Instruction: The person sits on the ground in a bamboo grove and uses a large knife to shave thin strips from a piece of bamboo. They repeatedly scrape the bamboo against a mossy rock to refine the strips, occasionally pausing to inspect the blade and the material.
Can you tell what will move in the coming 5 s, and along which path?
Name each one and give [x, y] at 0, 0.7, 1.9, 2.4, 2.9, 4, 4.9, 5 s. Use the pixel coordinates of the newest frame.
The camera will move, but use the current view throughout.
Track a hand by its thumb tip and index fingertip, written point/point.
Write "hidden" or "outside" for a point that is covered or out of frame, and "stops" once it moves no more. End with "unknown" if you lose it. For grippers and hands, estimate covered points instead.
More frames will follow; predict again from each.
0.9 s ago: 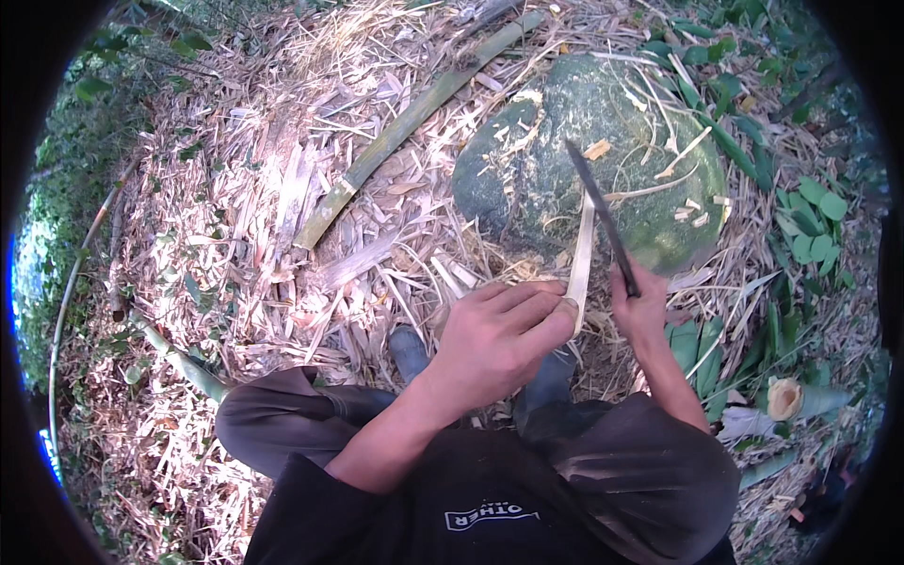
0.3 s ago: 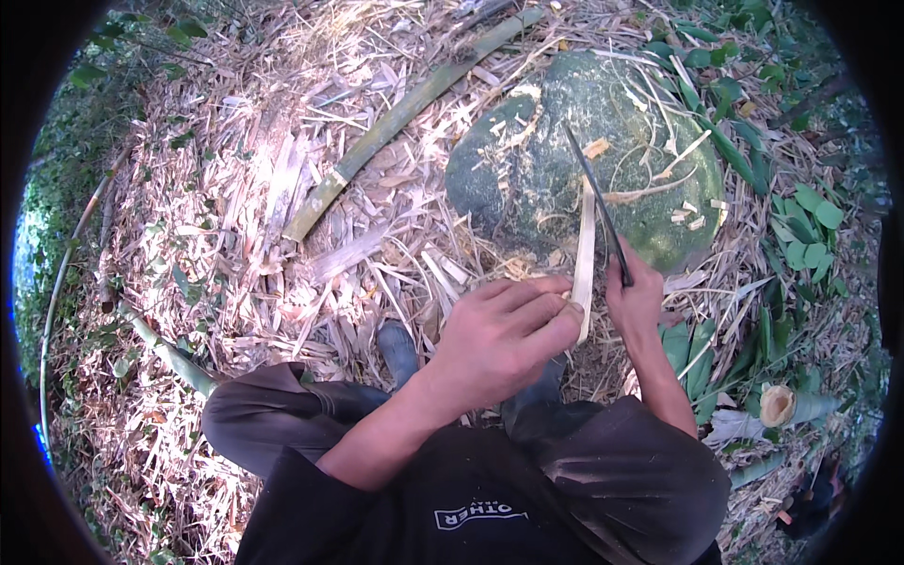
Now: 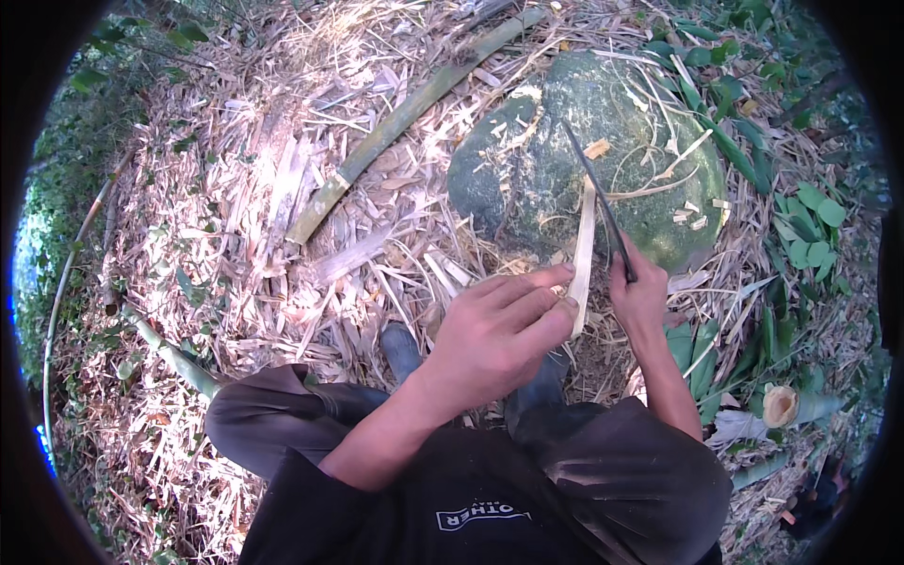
large dark knife: [602, 199] [605, 192] [581, 200] [597, 210] [578, 197] [588, 183] [589, 189] [585, 214]
thin pale bamboo strip: [583, 251] [535, 223] [546, 222] [548, 228] [559, 228] [549, 224] [543, 214] [549, 215]
left hand: [545, 311]/[556, 313] [503, 258]/[489, 255] [499, 267]/[491, 264] [501, 271]/[501, 261] [514, 276]/[510, 269] [501, 264]/[498, 259] [469, 267]/[445, 271] [483, 265]/[453, 279]
right hand: [620, 260]/[618, 230] [616, 255]/[616, 232] [607, 270]/[603, 223] [611, 260]/[608, 225] [613, 262]/[613, 227] [615, 252]/[615, 219] [605, 261]/[608, 227] [597, 271]/[603, 230]

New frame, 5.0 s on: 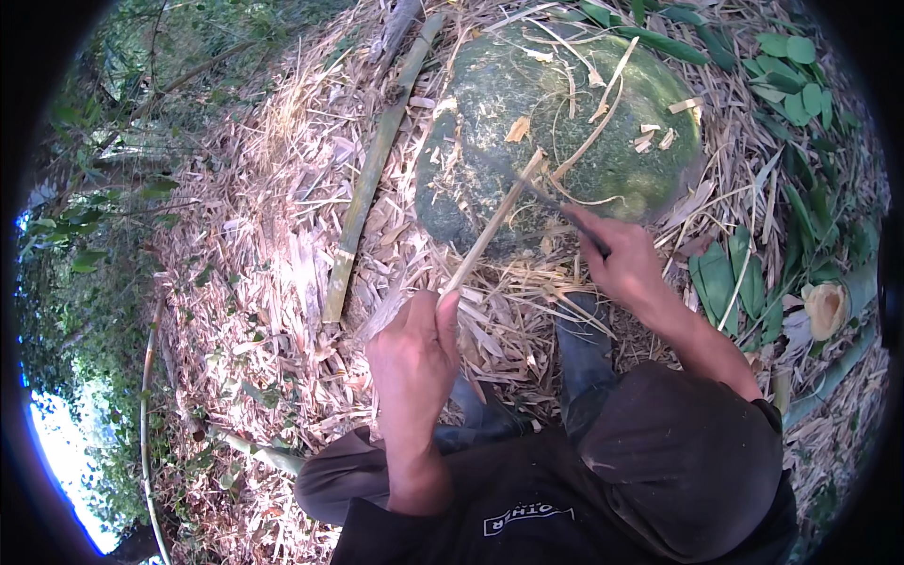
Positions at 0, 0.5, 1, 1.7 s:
large dark knife: [545, 196] [501, 310] [519, 238] [494, 292]
thin pale bamboo strip: [493, 225] [516, 233] [515, 232] [498, 229]
left hand: [451, 298]/[431, 321] [493, 316]/[481, 319] [496, 306]/[477, 325] [459, 303]/[446, 319]
right hand: [585, 245]/[569, 204] [589, 313]/[546, 272] [595, 273]/[562, 233] [582, 275]/[543, 247]

